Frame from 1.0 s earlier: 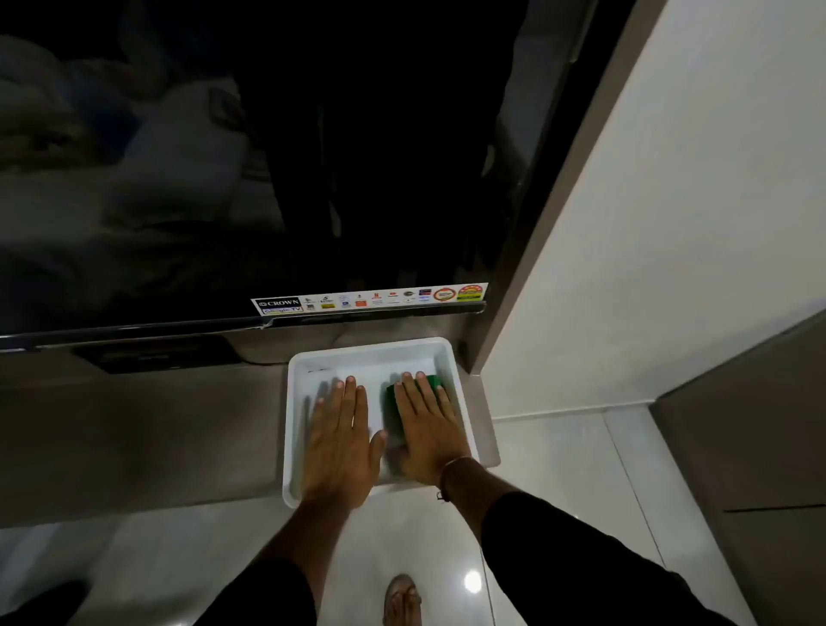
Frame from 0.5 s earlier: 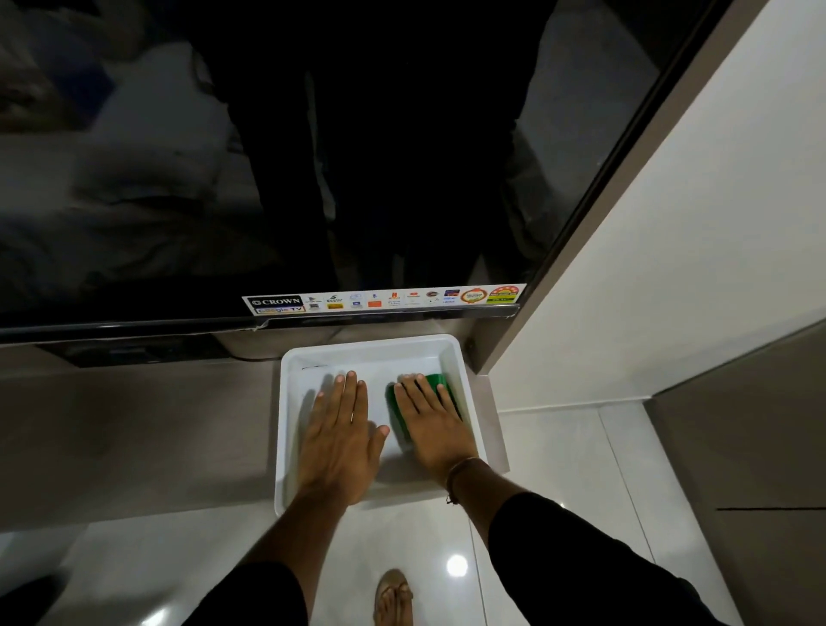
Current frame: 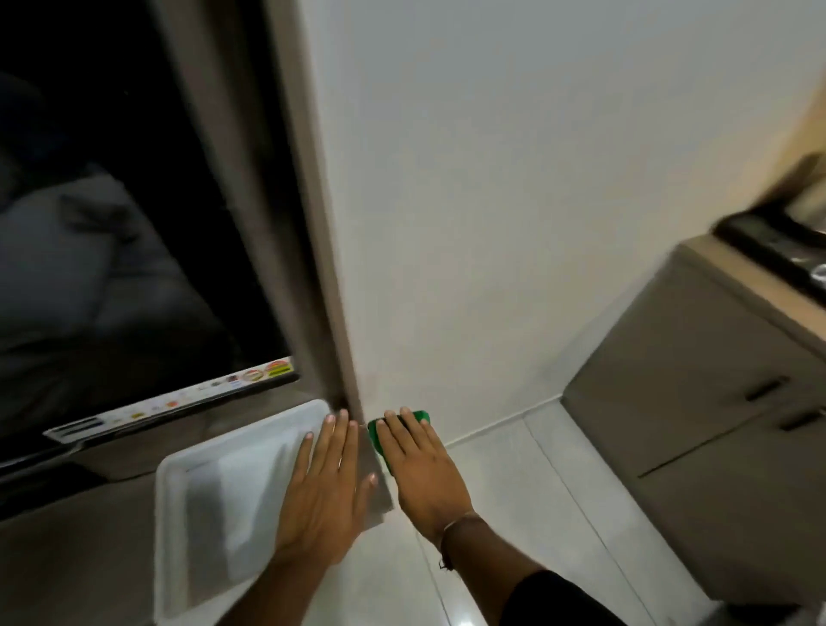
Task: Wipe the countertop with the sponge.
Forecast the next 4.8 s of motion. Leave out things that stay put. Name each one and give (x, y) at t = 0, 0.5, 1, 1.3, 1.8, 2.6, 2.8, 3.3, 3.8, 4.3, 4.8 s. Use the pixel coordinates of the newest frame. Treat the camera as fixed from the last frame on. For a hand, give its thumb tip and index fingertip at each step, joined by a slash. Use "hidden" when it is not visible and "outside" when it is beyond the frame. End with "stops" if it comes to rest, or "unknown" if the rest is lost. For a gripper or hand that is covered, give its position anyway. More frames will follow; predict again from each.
green sponge: (401, 434) (816, 456) outside outside outside outside outside outside outside outside outside
left hand: (376, 469)/(353, 427) (758, 460)/(716, 411) outside outside outside outside stops
right hand: (406, 463)/(385, 417) outside outside outside outside outside outside outside outside outside outside

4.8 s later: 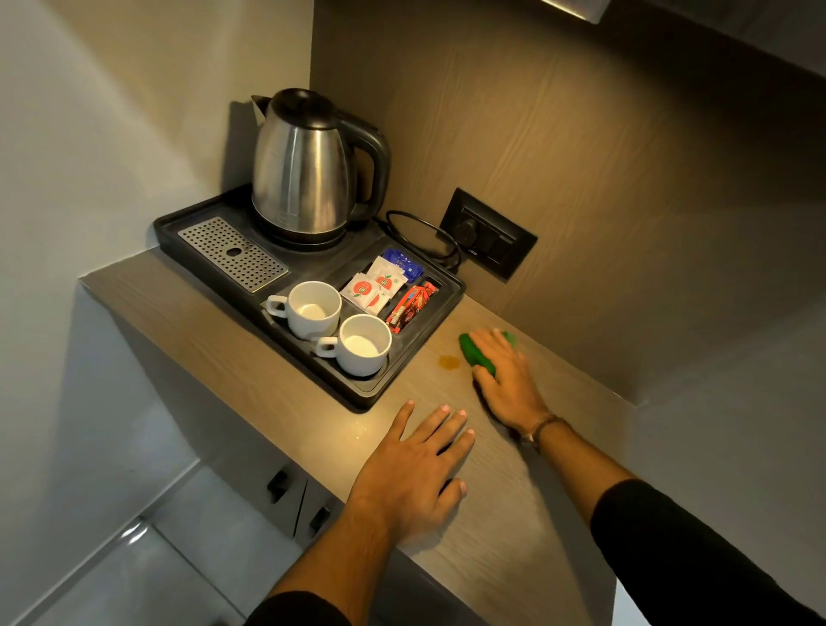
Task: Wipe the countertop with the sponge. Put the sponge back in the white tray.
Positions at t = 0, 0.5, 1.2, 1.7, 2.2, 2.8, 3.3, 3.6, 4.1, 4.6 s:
green sponge: (487, 351) (470, 376) (519, 371) (538, 413) (531, 476) (539, 510) (451, 583) outside hidden hidden
left hand: (465, 476)/(471, 425) (466, 476)/(472, 426) (467, 477)/(473, 428) (466, 479)/(474, 427) (465, 480)/(473, 426) (459, 478)/(465, 425) outside/(248, 566) outside unknown
right hand: (476, 367)/(471, 332) (480, 396)/(457, 361) (511, 387)/(499, 354) (530, 443)/(523, 402) (525, 504)/(519, 448) (504, 520)/(528, 460) outside/(409, 556) outside unknown

